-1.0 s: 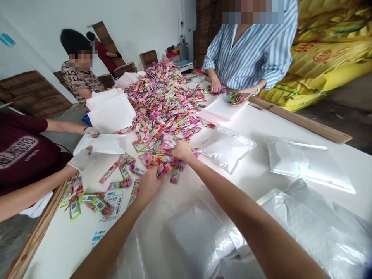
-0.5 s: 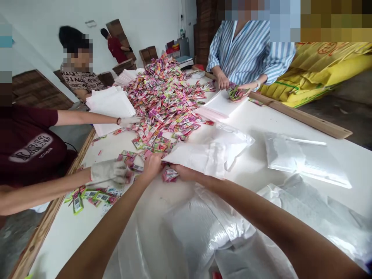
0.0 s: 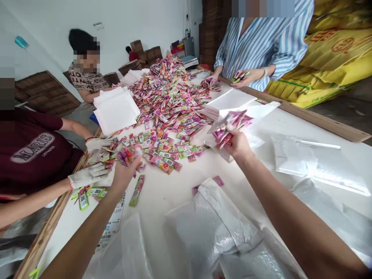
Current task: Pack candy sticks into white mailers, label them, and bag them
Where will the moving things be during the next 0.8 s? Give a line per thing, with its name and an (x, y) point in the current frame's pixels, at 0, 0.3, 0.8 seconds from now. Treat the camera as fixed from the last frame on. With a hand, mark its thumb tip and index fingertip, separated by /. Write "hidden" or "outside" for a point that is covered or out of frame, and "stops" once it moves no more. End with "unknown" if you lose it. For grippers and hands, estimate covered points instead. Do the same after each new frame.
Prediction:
bunch of pink candy sticks: (230, 128) (179, 140) (208, 119)
small bunch of pink candy sticks: (129, 157) (160, 163) (126, 148)
left hand: (141, 157)/(137, 154) (159, 170)/(164, 166) (140, 150)/(137, 146)
right hand: (217, 127)/(214, 129) (183, 149)/(182, 143) (195, 118)/(194, 118)

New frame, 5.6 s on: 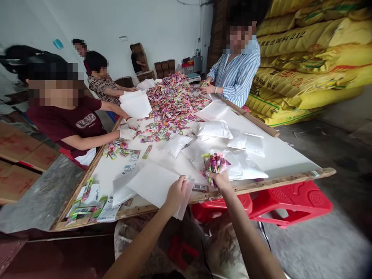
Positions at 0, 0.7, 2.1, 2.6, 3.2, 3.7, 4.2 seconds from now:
bunch of pink candy sticks: hidden (200, 171) (191, 180) (191, 189) (177, 194) (178, 191) hidden
white bubble mailer: (158, 184) (163, 167) (188, 142) (182, 158) (179, 171) (172, 176) (174, 171)
left hand: (186, 182)/(188, 181) (186, 179)/(185, 172) (180, 177)/(174, 166) (185, 195)/(186, 201) (180, 202)/(180, 211) (180, 207)/(178, 212) (172, 190)/(174, 191)

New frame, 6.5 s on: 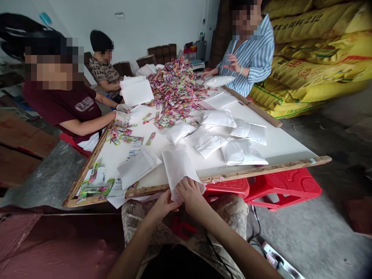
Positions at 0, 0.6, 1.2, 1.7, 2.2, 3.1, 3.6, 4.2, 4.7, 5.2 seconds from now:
white bubble mailer: (180, 167) (182, 177) (179, 166) (183, 154) (182, 159) stops
strip of shipping labels: (116, 190) (116, 190) (116, 190) (116, 190) (117, 189) (140, 204) (141, 211) (152, 199) (162, 201) (161, 215)
few green and pink candy sticks: hidden hidden hidden hidden hidden (136, 229) (125, 246) (139, 237) hidden hidden
left hand: (182, 197)/(182, 192) (167, 186)/(170, 196) (169, 182)/(171, 186) (173, 166)/(172, 165) (113, 198)/(110, 202) (129, 198)/(137, 192) (136, 216)/(141, 226) (139, 217)/(132, 235) (111, 169)/(107, 171) (132, 169)/(153, 166)
right hand: (179, 196)/(175, 188) (251, 241)/(242, 244) (199, 178)/(199, 184) (196, 160)/(197, 156) (154, 190)/(152, 188) (146, 208)/(149, 202) (161, 205)/(159, 202) (154, 197)/(154, 195) (169, 199)/(165, 196) (199, 264)/(195, 261)

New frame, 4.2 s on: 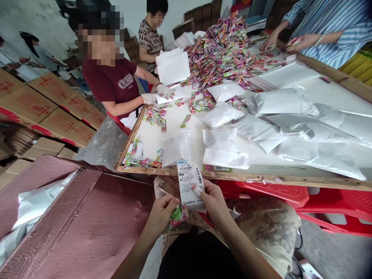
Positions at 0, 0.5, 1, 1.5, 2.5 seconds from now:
strip of shipping labels: (191, 184) (210, 192) (222, 213) (212, 174) (168, 180)
left hand: (178, 198)/(171, 212) (151, 146)/(147, 148) (186, 151)/(203, 152) (194, 141)/(193, 137) (169, 178)/(167, 174)
right hand: (195, 183)/(192, 180) (220, 192)/(211, 187) outside/(261, 278) (232, 203)/(228, 189) (231, 151)/(248, 144)

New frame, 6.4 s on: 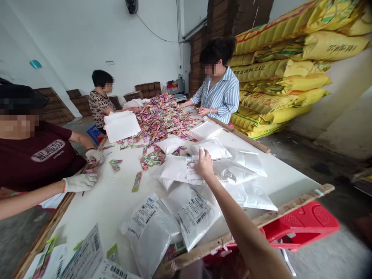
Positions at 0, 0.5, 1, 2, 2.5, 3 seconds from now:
strip of shipping labels: hidden hidden outside (120, 265) hidden hidden
filled white mailer: (181, 170) (179, 169) (164, 236) (163, 223) stops
filled white mailer: hidden hidden (169, 172) (169, 172) (168, 172) (165, 165)
right hand: (189, 160)/(195, 151) (188, 165)/(197, 154) (172, 222)/(176, 191) (194, 203)/(194, 209) (169, 159)/(169, 151) (168, 157)/(175, 150)

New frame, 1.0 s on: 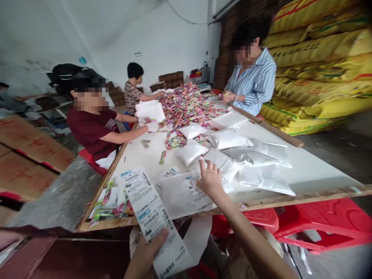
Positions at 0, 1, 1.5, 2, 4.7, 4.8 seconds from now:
strip of shipping labels: (152, 221) (156, 203) hidden hidden hidden hidden
filled white mailer: (185, 195) (173, 210) stops
filled white mailer: (191, 152) (191, 152) (188, 155) (188, 147) (179, 181) (179, 181)
single shipping label: hidden hidden hidden hidden (332, 196) (342, 192)
left hand: (168, 228)/(166, 224) (163, 201)/(158, 198) unknown
right hand: (193, 185)/(197, 165) (214, 163)/(213, 165) (190, 144)/(191, 137) (191, 140)/(197, 136) (346, 200)/(329, 194) (366, 202)/(346, 193)

